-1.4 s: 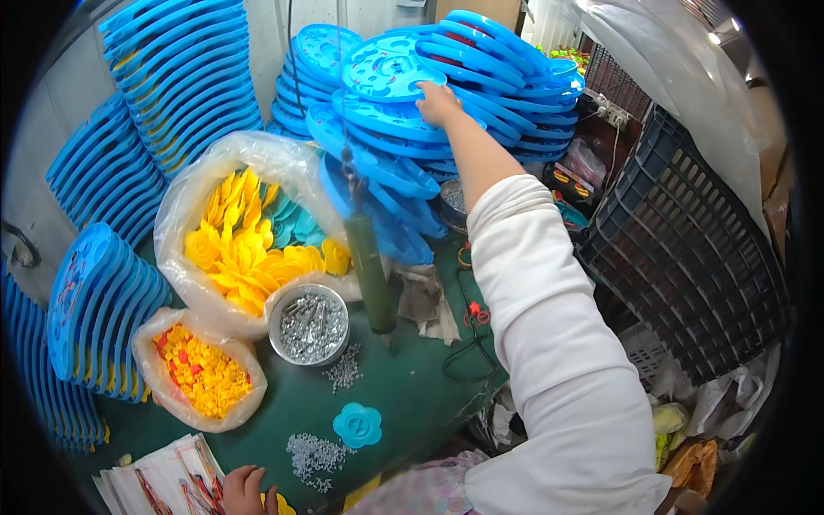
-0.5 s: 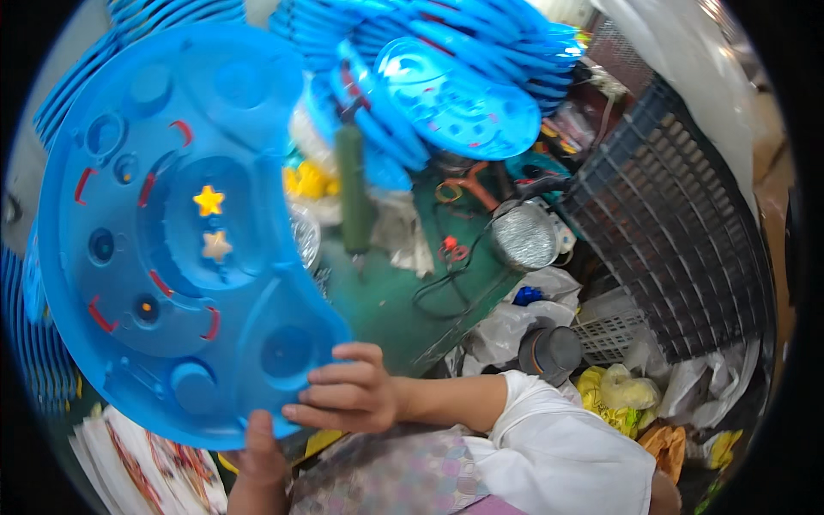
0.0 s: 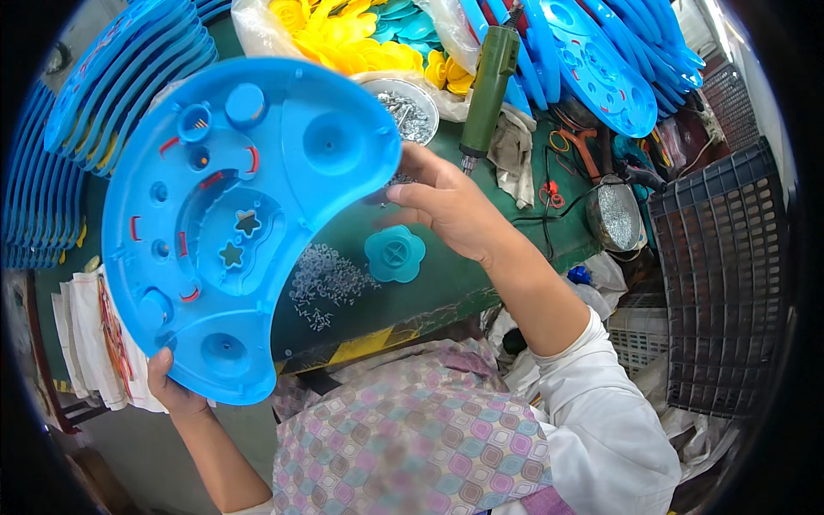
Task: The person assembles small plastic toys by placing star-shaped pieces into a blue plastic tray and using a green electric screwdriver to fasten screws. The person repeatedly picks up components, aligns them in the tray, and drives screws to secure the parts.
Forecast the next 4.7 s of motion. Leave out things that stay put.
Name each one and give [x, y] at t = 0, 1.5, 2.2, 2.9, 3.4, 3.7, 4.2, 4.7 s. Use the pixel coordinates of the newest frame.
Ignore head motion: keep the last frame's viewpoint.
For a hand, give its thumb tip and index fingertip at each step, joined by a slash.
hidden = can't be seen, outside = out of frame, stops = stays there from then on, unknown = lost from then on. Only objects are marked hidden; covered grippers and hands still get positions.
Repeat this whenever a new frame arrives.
blue crescent-shaped plastic tray: [232, 212] [312, 260] [318, 247] [288, 257] [293, 249] stops
left hand: [153, 350]/[163, 310] [241, 341]/[214, 322] [291, 362]/[279, 349] [280, 372]/[273, 367] [268, 394]/[251, 392] [284, 363]/[265, 360] [299, 309]/[284, 305] [273, 291]/[260, 289]
right hand: [387, 185]/[372, 143] [411, 238]/[410, 201] [410, 229]/[405, 171] [377, 291]/[348, 274] [343, 330]/[325, 321] [288, 177]/[283, 165] [231, 152]/[229, 143] [233, 148]/[234, 146]

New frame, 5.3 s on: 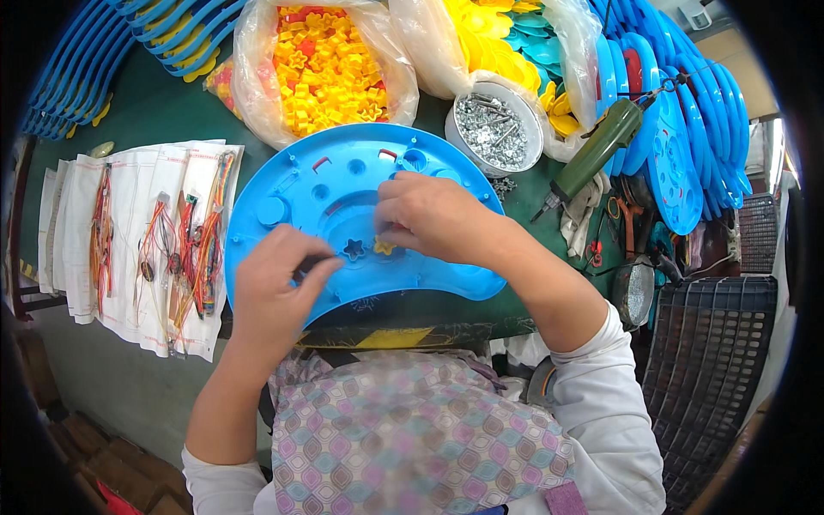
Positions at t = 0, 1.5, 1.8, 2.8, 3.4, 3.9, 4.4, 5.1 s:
yellow plastic star: [384, 245] [378, 240] [380, 234] [380, 234] [379, 237] [380, 238] [378, 239] [398, 236]
left hand: [331, 263]/[322, 256] [353, 253]/[352, 248] [357, 229]/[354, 221] [340, 244]/[342, 235] [346, 244]/[337, 235] [347, 240]/[342, 233] [334, 234]/[339, 223] [343, 310]/[339, 292]
right hand: [386, 242]/[386, 234] [391, 281]/[385, 253] [403, 296]/[400, 284] [383, 294]/[386, 286] [394, 330]/[402, 329] [399, 246]/[392, 236] [391, 243]/[387, 233] [404, 235]/[404, 225]

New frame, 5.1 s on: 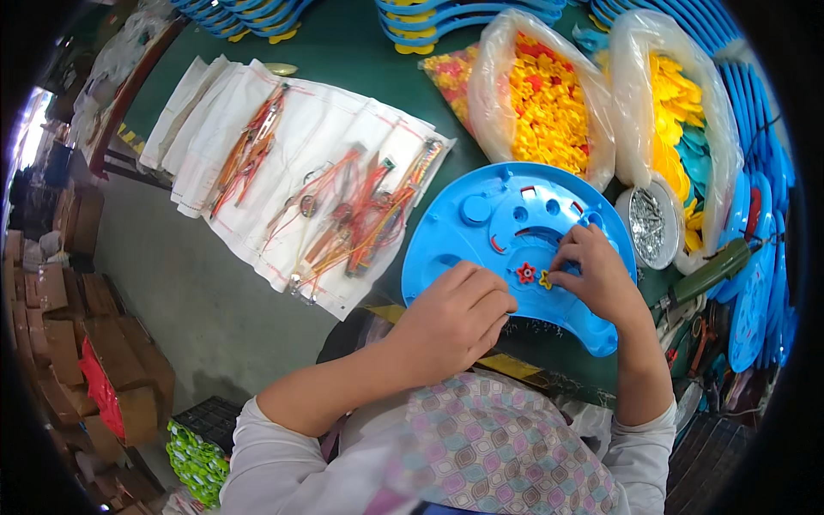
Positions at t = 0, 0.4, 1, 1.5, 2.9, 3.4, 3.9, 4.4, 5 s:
orange circuit board with wires: [337, 174] [332, 178] [195, 165] [214, 232] [530, 279] [535, 276] [536, 275] [539, 280] [536, 282]
green electric screwdriver: [708, 273] [708, 273] [708, 273] [708, 273] [718, 273] [663, 363] [657, 374] [679, 329] [684, 321]
left hand: [499, 324]/[509, 309] [309, 213]/[306, 204] [182, 173]/[184, 164] [174, 220]/[203, 207] [514, 284]/[523, 270] [517, 279]/[525, 268] [518, 280]/[527, 270] [526, 297]/[533, 287] [517, 290]/[522, 281]
right hand: [554, 282]/[557, 274] [553, 274]/[560, 256] [533, 277]/[542, 256] [550, 299]/[556, 280] [728, 295]/[706, 268] [639, 422]/[604, 307] [644, 438]/[634, 308] [683, 412]/[677, 274] [686, 409]/[670, 265]

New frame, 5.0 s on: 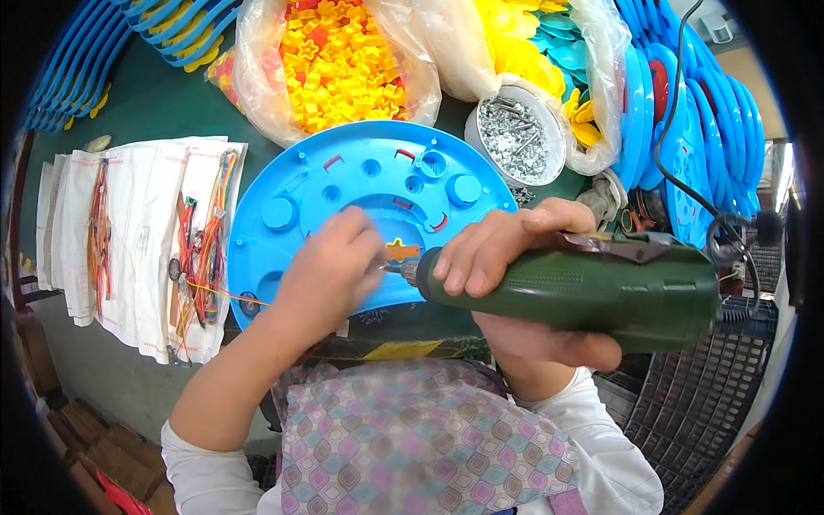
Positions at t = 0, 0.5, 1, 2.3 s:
green electric screwdriver: [573, 287] [541, 297] [549, 289] [578, 265]
right hand: [620, 389]/[532, 199] [492, 374]/[450, 213] [579, 362]/[477, 179] [631, 315]/[502, 165]

